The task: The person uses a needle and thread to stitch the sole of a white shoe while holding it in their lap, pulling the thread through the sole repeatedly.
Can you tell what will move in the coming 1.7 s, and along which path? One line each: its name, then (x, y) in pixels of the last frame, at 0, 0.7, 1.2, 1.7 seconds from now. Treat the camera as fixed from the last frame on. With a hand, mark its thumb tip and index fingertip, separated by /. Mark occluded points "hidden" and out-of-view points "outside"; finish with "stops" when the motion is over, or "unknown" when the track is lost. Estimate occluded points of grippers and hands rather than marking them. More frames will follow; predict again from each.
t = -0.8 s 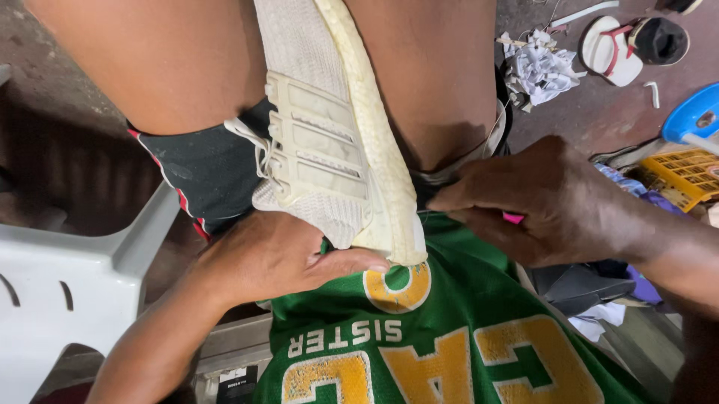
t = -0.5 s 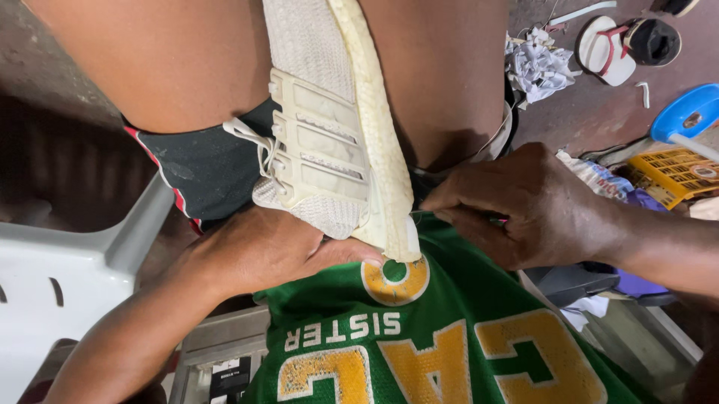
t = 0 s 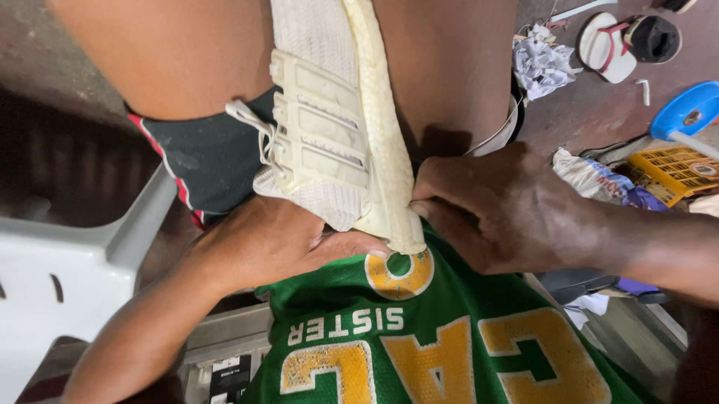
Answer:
white sneaker: (337, 129) (346, 137) (335, 138) (292, 129)
stitching needle (awl): (411, 204) (432, 194) (434, 209) hidden
left hand: (379, 259)/(372, 216) (326, 242)/(307, 222) (300, 224)/(312, 236) (314, 223)/(324, 208)
right hand: (425, 211)/(431, 205) (442, 198)/(440, 192) (442, 208)/(436, 202) (435, 227)/(434, 210)

